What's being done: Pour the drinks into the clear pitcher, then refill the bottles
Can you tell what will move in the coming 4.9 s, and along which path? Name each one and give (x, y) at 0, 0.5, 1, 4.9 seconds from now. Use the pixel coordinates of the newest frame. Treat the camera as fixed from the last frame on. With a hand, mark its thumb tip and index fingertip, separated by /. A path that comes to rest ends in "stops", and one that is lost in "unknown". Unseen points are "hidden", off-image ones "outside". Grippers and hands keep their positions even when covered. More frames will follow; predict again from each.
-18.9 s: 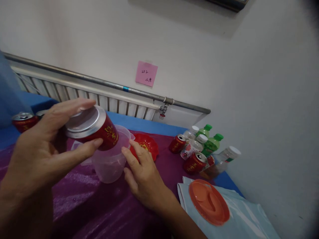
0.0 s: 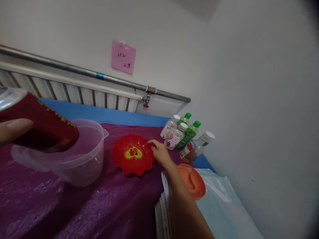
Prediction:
right hand: (153, 148)/(146, 144) (119, 155)/(111, 139) (108, 161)/(91, 148) unknown

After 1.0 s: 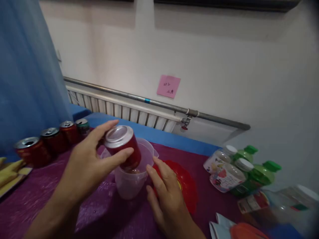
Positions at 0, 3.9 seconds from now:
red drink can: (124, 147) outside
right hand: (155, 184)/(145, 167) (118, 209)/(117, 173)

